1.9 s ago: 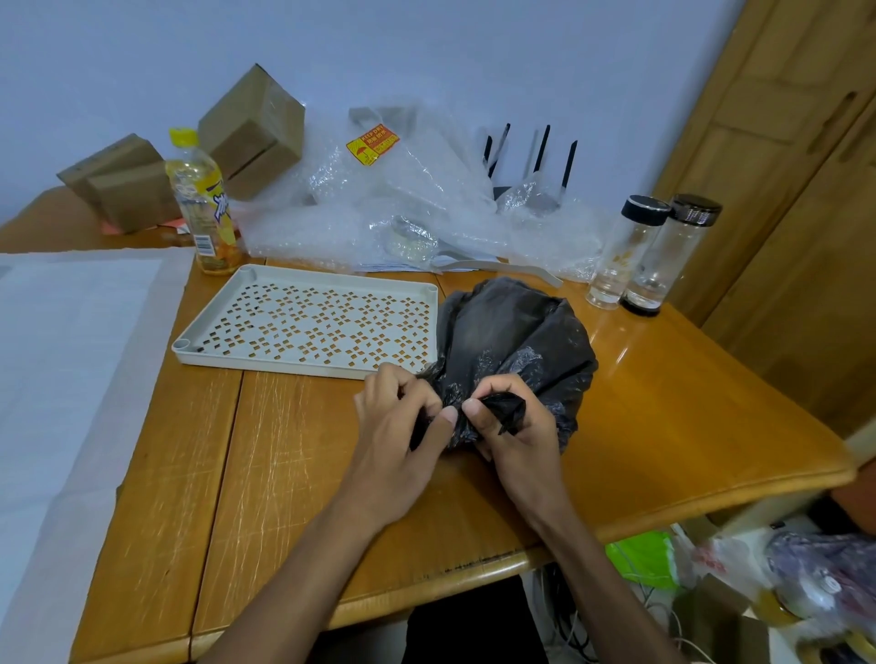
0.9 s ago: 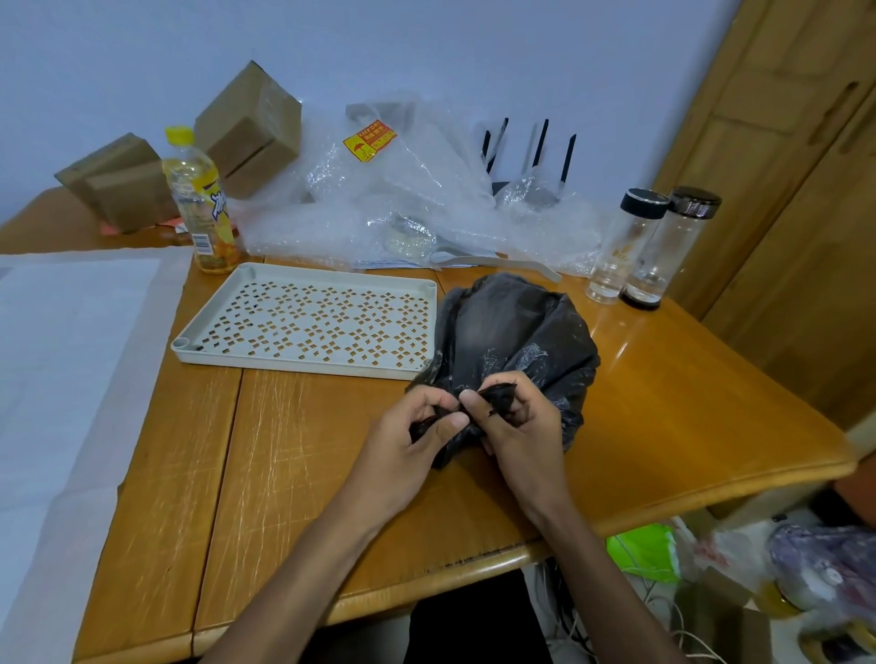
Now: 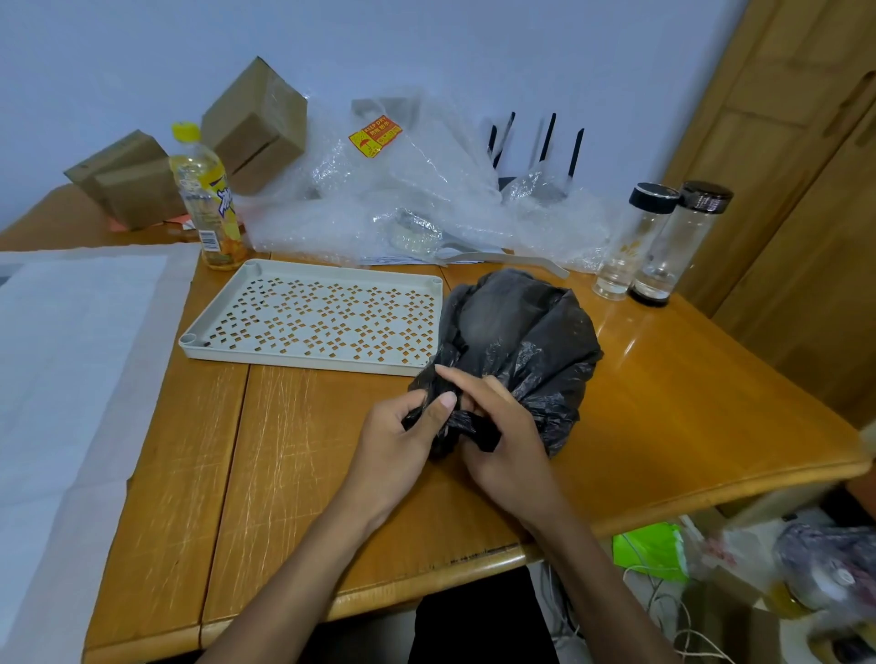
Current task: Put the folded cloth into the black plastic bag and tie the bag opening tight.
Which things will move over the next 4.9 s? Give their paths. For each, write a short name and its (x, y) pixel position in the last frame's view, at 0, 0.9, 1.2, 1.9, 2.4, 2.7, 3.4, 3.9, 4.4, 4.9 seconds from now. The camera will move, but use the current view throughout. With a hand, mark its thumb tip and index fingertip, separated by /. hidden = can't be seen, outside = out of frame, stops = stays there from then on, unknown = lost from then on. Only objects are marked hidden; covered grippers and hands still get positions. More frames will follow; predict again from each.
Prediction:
left hand: (452, 389)/(448, 424) (453, 391)/(456, 426) (450, 389)/(434, 432) (448, 388)/(432, 435) (433, 417)/(453, 413) (417, 415)/(438, 410) (371, 376)/(365, 377) (331, 379)/(317, 370) (355, 385)/(377, 376) (453, 421)/(458, 398)
right hand: (468, 434)/(442, 367) (473, 425)/(457, 432) (482, 420)/(462, 403) (474, 429)/(462, 399) (479, 398)/(470, 414) (487, 398)/(470, 421) (550, 371)/(514, 386) (637, 390)/(616, 370) (657, 377)/(620, 368) (546, 399)/(535, 407)

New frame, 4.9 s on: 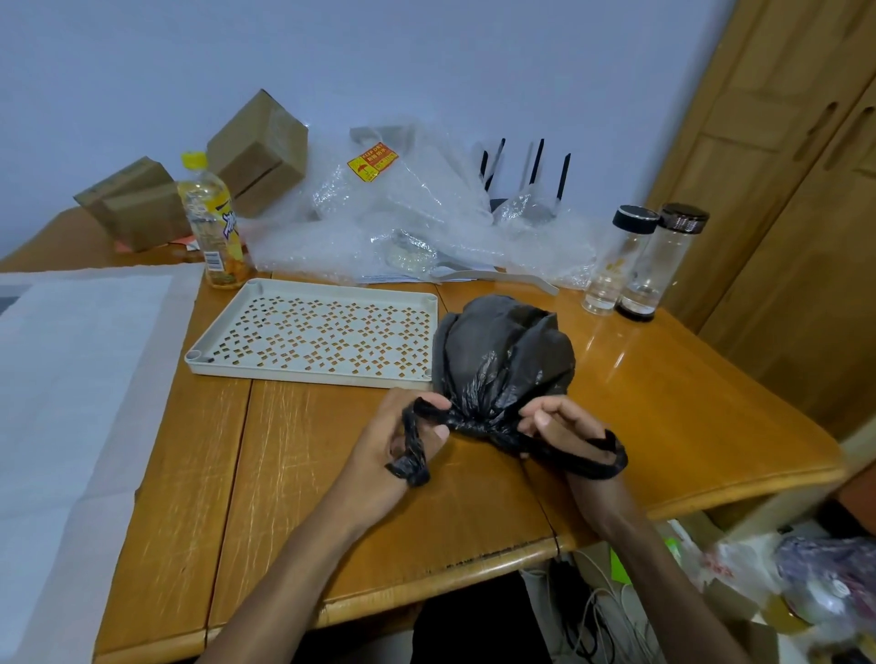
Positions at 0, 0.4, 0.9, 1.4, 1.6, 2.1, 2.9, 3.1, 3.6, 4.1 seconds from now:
black plastic bag: (502, 367) (509, 374) (512, 371) (509, 370) (516, 366) (502, 378) (504, 393) (492, 403) (475, 415) (471, 417)
left hand: (447, 430)/(451, 408) (408, 476)/(477, 435) (422, 496)/(482, 432) (436, 493)/(486, 441) (427, 437)/(470, 429) (492, 407)/(502, 399) (488, 412)/(491, 409) (452, 420)/(434, 430) (420, 415)/(421, 394) (470, 368)/(448, 331)
right hand: (534, 408)/(525, 416) (548, 508)/(519, 476) (502, 436)/(502, 457) (467, 454)/(465, 431) (493, 429)/(494, 451) (442, 474)/(457, 494) (464, 359)/(464, 318) (444, 353)/(445, 328) (444, 379)/(449, 354) (469, 349)/(463, 323)

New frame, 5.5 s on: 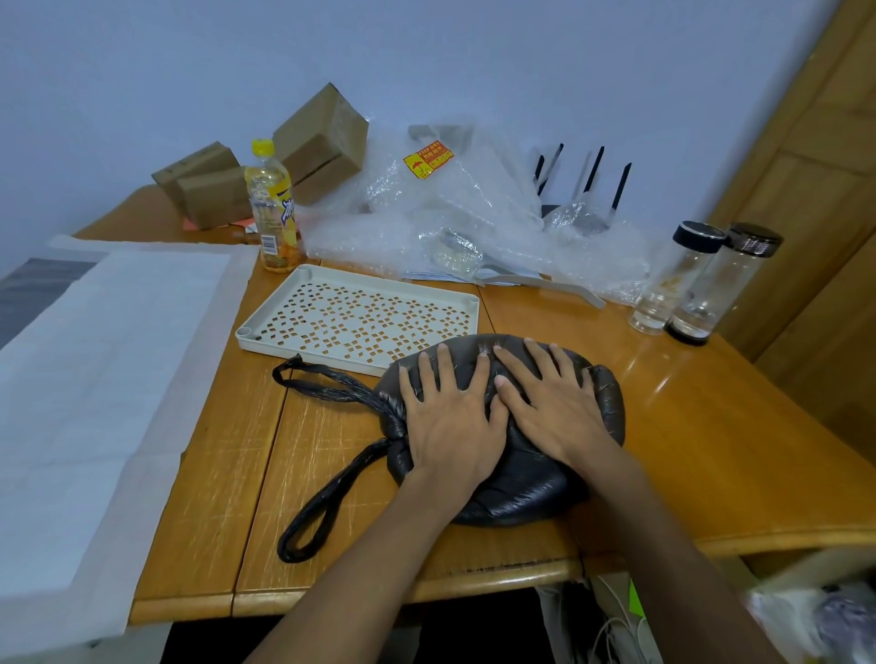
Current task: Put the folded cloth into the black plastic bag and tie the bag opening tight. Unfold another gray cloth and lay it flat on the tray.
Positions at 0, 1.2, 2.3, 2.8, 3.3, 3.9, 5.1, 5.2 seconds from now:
black plastic bag: (498, 430) (500, 431) (537, 422) (586, 366) (589, 320) (552, 316) stops
left hand: (502, 388)/(482, 346) (501, 393)/(482, 352) (435, 430)/(451, 413) (355, 399)/(379, 399) (332, 381)/(356, 387) (351, 385)/(321, 336) (309, 375)/(302, 348) (266, 370)/(248, 350)
right hand: (500, 376)/(497, 344) (502, 382)/(500, 348) (462, 510)/(450, 472) (570, 421)/(545, 390) (583, 374)/(558, 352) (551, 375)/(532, 349) (391, 367)/(392, 379) (388, 363)/(391, 381)

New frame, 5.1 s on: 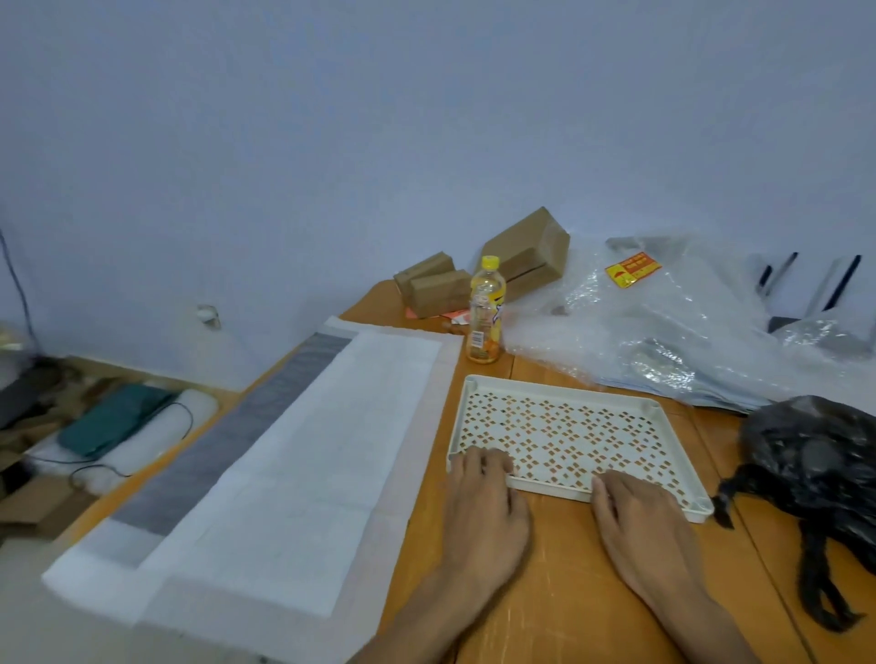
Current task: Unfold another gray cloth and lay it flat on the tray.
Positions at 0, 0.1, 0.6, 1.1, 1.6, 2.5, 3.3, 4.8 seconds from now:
gray and white cloth: (301, 459) (301, 459) (304, 460) (301, 462) (259, 451) (254, 431) (304, 455) (331, 480)
left hand: (522, 477)/(516, 448) (482, 462)/(469, 440) (418, 455)/(399, 441) (389, 440)/(390, 446) (334, 421)/(342, 433) (216, 449)/(218, 456) (275, 510)/(276, 480) (451, 477)/(456, 475)
right hand: (597, 484)/(592, 496) (596, 480)/(591, 498) (600, 477)/(594, 496) (594, 486)/(585, 469) (386, 425)/(385, 412) (280, 482)/(281, 471) (377, 483)/(370, 460) (407, 584)/(420, 570)

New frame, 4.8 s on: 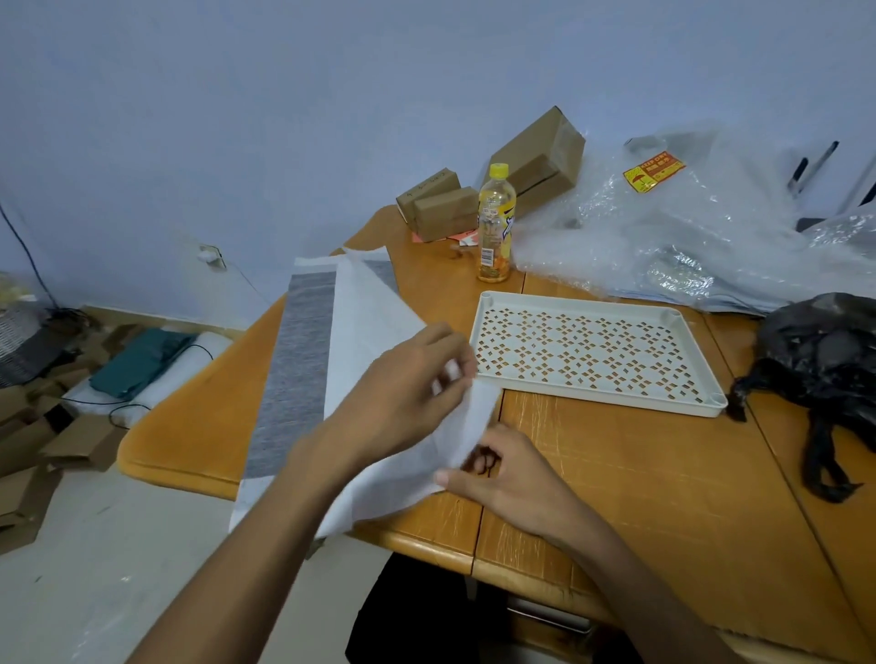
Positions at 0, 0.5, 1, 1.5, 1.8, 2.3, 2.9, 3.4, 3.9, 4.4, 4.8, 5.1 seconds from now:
gray and white cloth: (353, 381) (378, 377) (381, 384) (380, 379) (364, 376) (349, 377) (352, 375) (353, 377) (361, 382) (361, 399) (352, 400) (353, 394)
left hand: (470, 378)/(475, 376) (443, 399)/(454, 400) (465, 480)/(462, 471) (468, 486)/(468, 489) (455, 486)/(464, 485) (377, 412)/(408, 429) (380, 435)/(387, 425) (319, 429)/(333, 410) (277, 513)/(313, 445) (322, 506)/(323, 453) (293, 477)/(293, 448) (272, 464)/(299, 438)
right hand: (433, 474)/(444, 463) (485, 426)/(485, 432) (480, 429)/(481, 417) (489, 401)/(494, 377) (465, 392)/(447, 380) (414, 398)/(397, 395) (466, 463)/(454, 435) (452, 470)/(431, 451) (490, 454)/(441, 435) (476, 425)/(440, 413) (457, 450)/(430, 423) (439, 448)/(428, 441)

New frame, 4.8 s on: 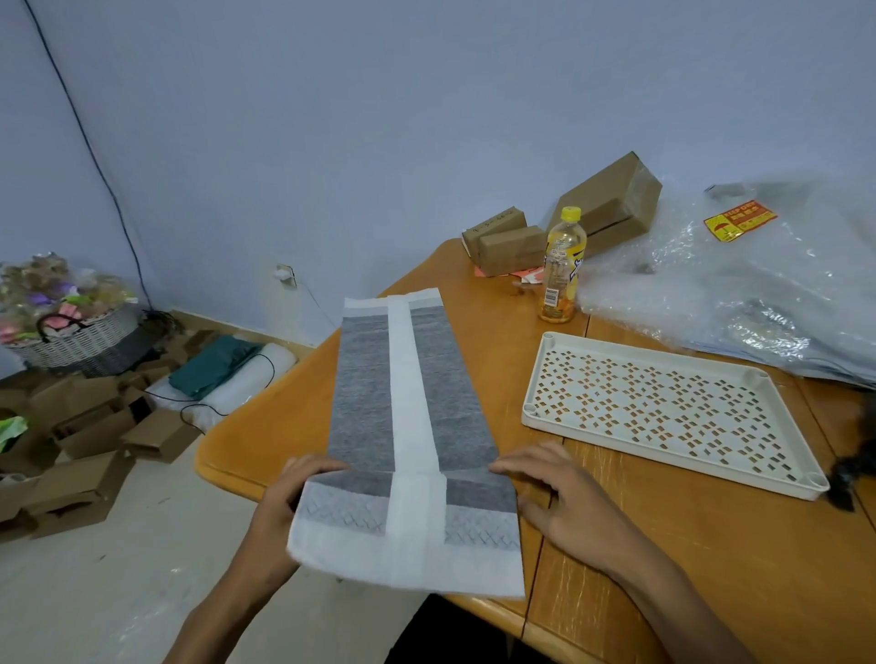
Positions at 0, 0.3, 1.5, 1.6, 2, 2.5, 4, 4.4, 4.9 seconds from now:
gray and white cloth: (412, 431) (412, 425) (425, 426) (422, 427) (418, 423) (423, 428) (429, 438) (409, 455) (410, 460)
left hand: (350, 503)/(352, 473) (329, 485)/(359, 464) (365, 463)/(370, 458) (357, 438)/(365, 428) (357, 359)/(349, 350) (369, 345)/(345, 334) (364, 350)/(358, 347) (287, 368)/(282, 404) (390, 391)/(398, 359)
right hand: (511, 496)/(487, 464) (495, 492)/(483, 483) (489, 489)/(477, 461) (483, 476)/(471, 465) (486, 492)/(465, 446) (485, 492)/(471, 448) (523, 456)/(525, 429) (537, 452)/(536, 432) (514, 483)/(499, 482)

